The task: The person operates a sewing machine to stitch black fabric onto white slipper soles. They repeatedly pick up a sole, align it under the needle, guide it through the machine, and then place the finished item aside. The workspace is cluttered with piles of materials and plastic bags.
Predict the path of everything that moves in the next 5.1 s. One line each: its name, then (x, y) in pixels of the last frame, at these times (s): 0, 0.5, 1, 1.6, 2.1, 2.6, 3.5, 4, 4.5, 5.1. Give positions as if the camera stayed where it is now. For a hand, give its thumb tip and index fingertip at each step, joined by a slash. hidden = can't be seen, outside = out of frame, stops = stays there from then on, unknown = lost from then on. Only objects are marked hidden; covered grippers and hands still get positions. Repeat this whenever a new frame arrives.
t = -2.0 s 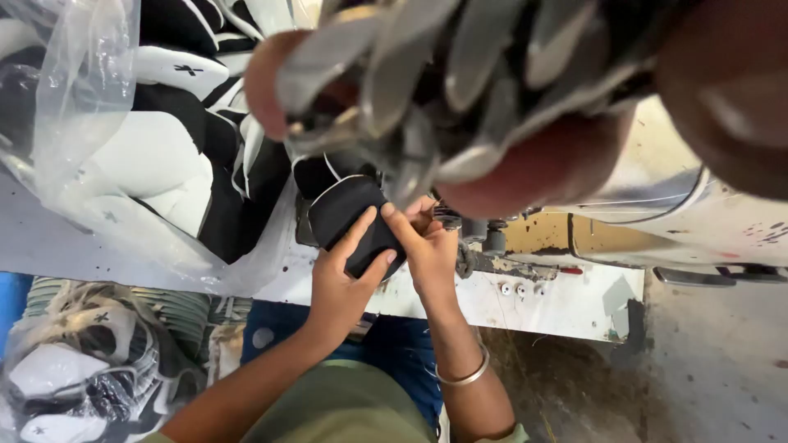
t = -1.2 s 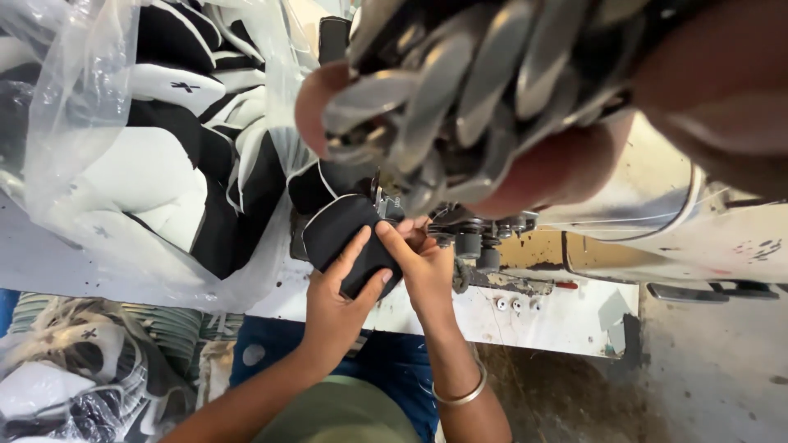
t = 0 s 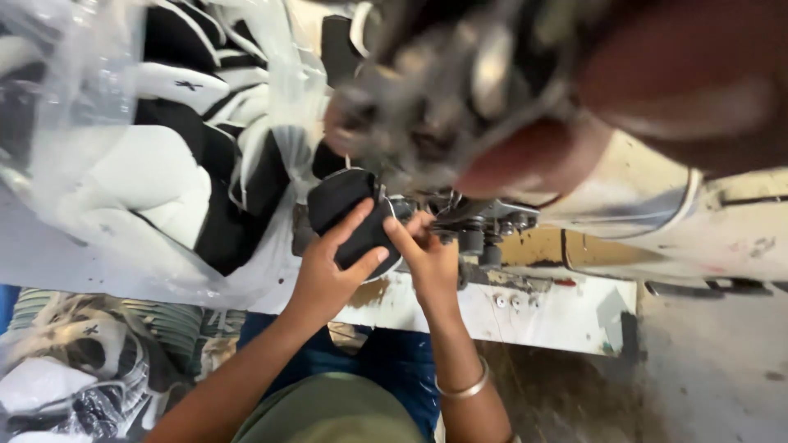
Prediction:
black and white padded fabric piece: (353, 221) (349, 207) (359, 193) (332, 181) (343, 191) (351, 195) (361, 155) stops
black and white padded fabric piece: hidden hidden hidden hidden hidden hidden hidden (247, 169) (248, 183) (270, 306)
left hand: (385, 254)/(371, 204) (372, 249)/(369, 197) (369, 220)/(377, 170) (364, 217)/(344, 176) (339, 206)/(328, 182) (370, 238)/(366, 214) (339, 261)/(337, 237) (246, 193)/(213, 159) (235, 209)/(202, 180) (251, 284)/(229, 239)
right hand: (393, 225)/(411, 232) (384, 242)/(403, 246) (388, 230)/(408, 237) (390, 213)/(416, 224) (401, 204)/(418, 222) (392, 220)/(414, 225) (445, 161)/(460, 141) (400, 125)/(415, 102) (368, 275)/(375, 266) (301, 331)/(334, 265)

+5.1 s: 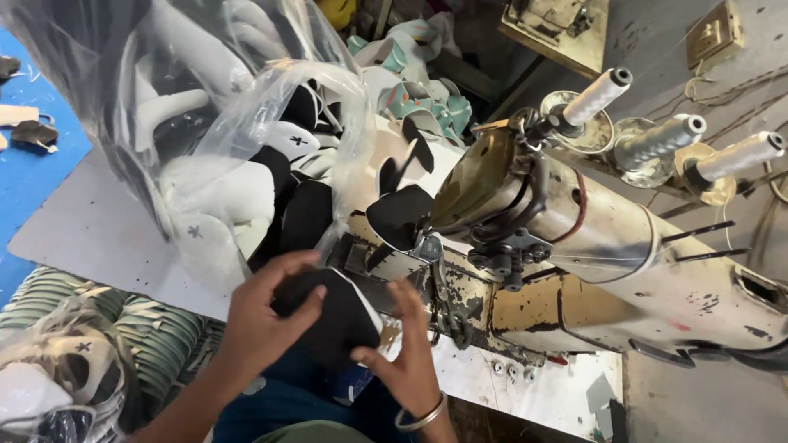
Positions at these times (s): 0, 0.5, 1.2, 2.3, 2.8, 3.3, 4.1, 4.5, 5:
black and white padded fabric piece: (330, 315) (345, 328) (379, 335) (391, 267) (401, 246) (380, 242) (388, 274) (395, 254) (419, 219)
left hand: (319, 294)/(313, 256) (350, 332)/(354, 310) (387, 364)/(395, 326) (403, 295)/(407, 254) (408, 262)/(424, 226) (401, 276)/(388, 240) (396, 311)/(393, 293) (408, 290)/(404, 268) (423, 246)/(427, 232)
right hand: (351, 340)/(390, 289) (378, 347)/(367, 337) (412, 334)/(408, 323) (412, 297)/(431, 300) (420, 281)/(435, 291) (423, 275)/(441, 288) (421, 283)/(438, 295) (425, 284)/(440, 295) (612, 351)/(632, 367)

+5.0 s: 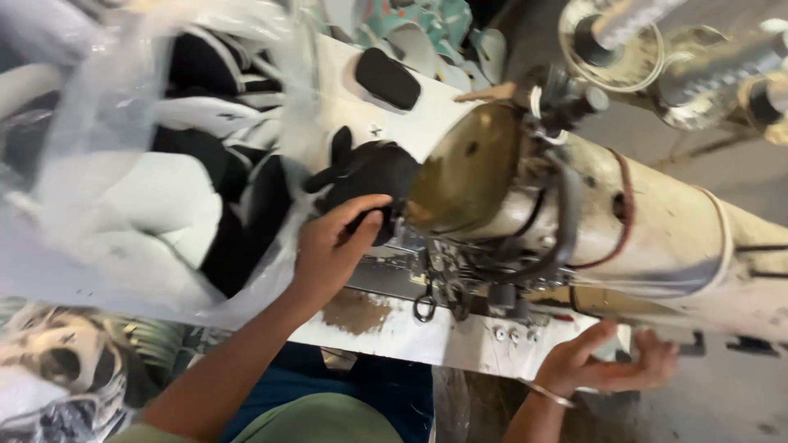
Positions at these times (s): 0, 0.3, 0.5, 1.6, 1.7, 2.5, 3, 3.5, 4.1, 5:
black and white padded fabric piece: (265, 199) (265, 199) (251, 192) (336, 360) (342, 348) (333, 344) (354, 275) (353, 246) (351, 218) (333, 218)
left hand: (379, 221)/(384, 200) (291, 236)/(259, 218) (252, 219)/(219, 182) (330, 369)/(337, 317) (329, 367)/(339, 320) (342, 387)/(349, 336) (381, 314)/(371, 264) (369, 287)/(370, 232) (350, 256)/(370, 200) (325, 238)/(312, 210)
right hand: (614, 319)/(637, 334) (633, 326)/(670, 335) (501, 319)/(513, 312) (368, 378)/(357, 374) (381, 372)/(360, 380) (369, 361)/(372, 334) (387, 254)/(390, 251) (389, 261)/(409, 262) (379, 259)/(395, 261) (388, 243)/(410, 259)

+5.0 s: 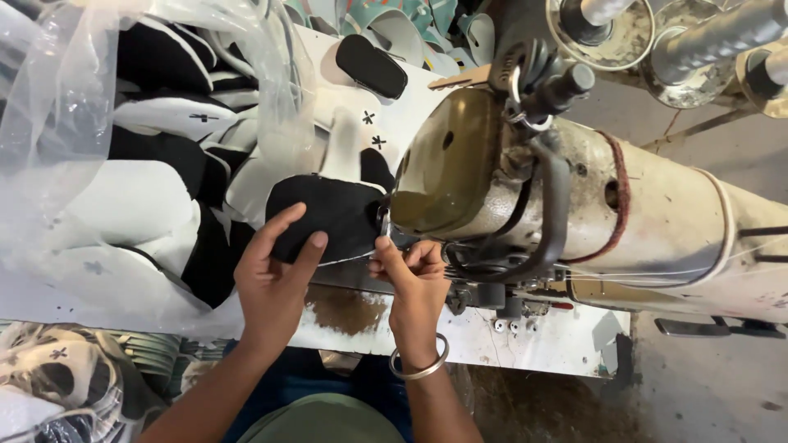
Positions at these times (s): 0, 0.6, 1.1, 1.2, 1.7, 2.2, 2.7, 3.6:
black and white padded fabric piece: (326, 219) (344, 226) (391, 205) (376, 203) (289, 204) stops
left hand: (319, 241)/(304, 210) (359, 267)/(352, 238) (393, 239)/(392, 209) (380, 244)/(378, 209) (104, 289)/(80, 237) outside outside outside
right hand: (388, 243)/(411, 259) (383, 260)/(404, 265) (656, 362)/(684, 391) unknown

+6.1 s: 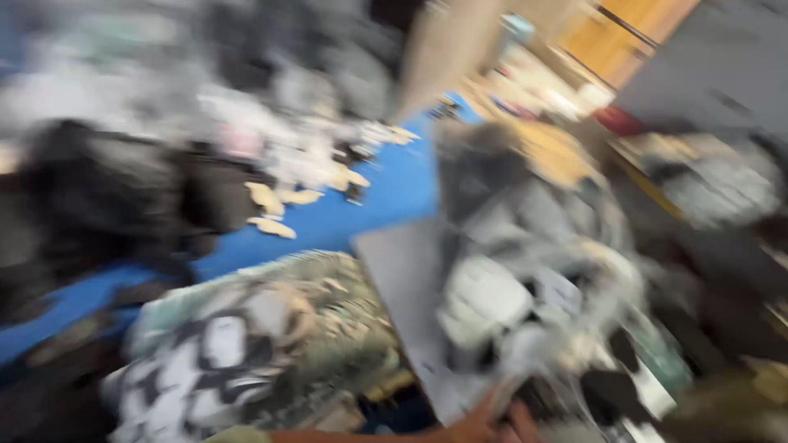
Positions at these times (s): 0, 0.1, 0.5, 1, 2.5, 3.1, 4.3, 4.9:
black and white padded fabric piece: (532, 412) (513, 437) outside outside outside outside (566, 434) (573, 434)
left hand: (478, 403)/(478, 376) (497, 431)/(493, 416) (478, 431)/(487, 414) (490, 441)/(508, 436) outside outside outside/(564, 431) outside

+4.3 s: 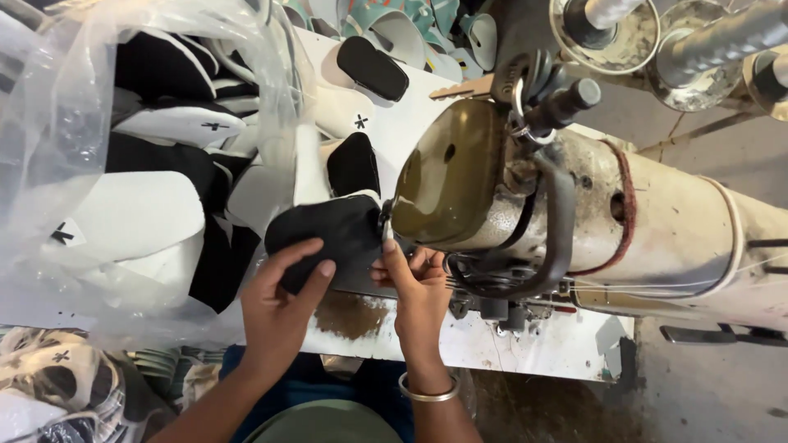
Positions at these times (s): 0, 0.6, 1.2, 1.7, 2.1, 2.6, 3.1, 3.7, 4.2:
black and white padded fabric piece: (325, 242) (339, 228) (349, 196) stops
black and white padded fabric piece: (135, 214) (135, 214) (135, 214) (161, 205) (127, 217) (333, 319) (315, 314) (308, 304) (308, 306)
left hand: (326, 270)/(318, 246) (356, 277)/(352, 251) (361, 238)/(359, 209) (171, 244)/(103, 182) (77, 281)/(30, 240) (276, 388)/(251, 332) (292, 359)/(287, 305) (317, 374)/(324, 318) (318, 373)/(325, 323)
right hand: (395, 246)/(415, 261) (379, 269)/(399, 276) (616, 318)/(646, 333) (493, 324)/(511, 317) (326, 359)/(335, 339) (341, 328)/(344, 303) (332, 364)/(331, 333) (349, 371)/(350, 333) (355, 376)/(356, 333)

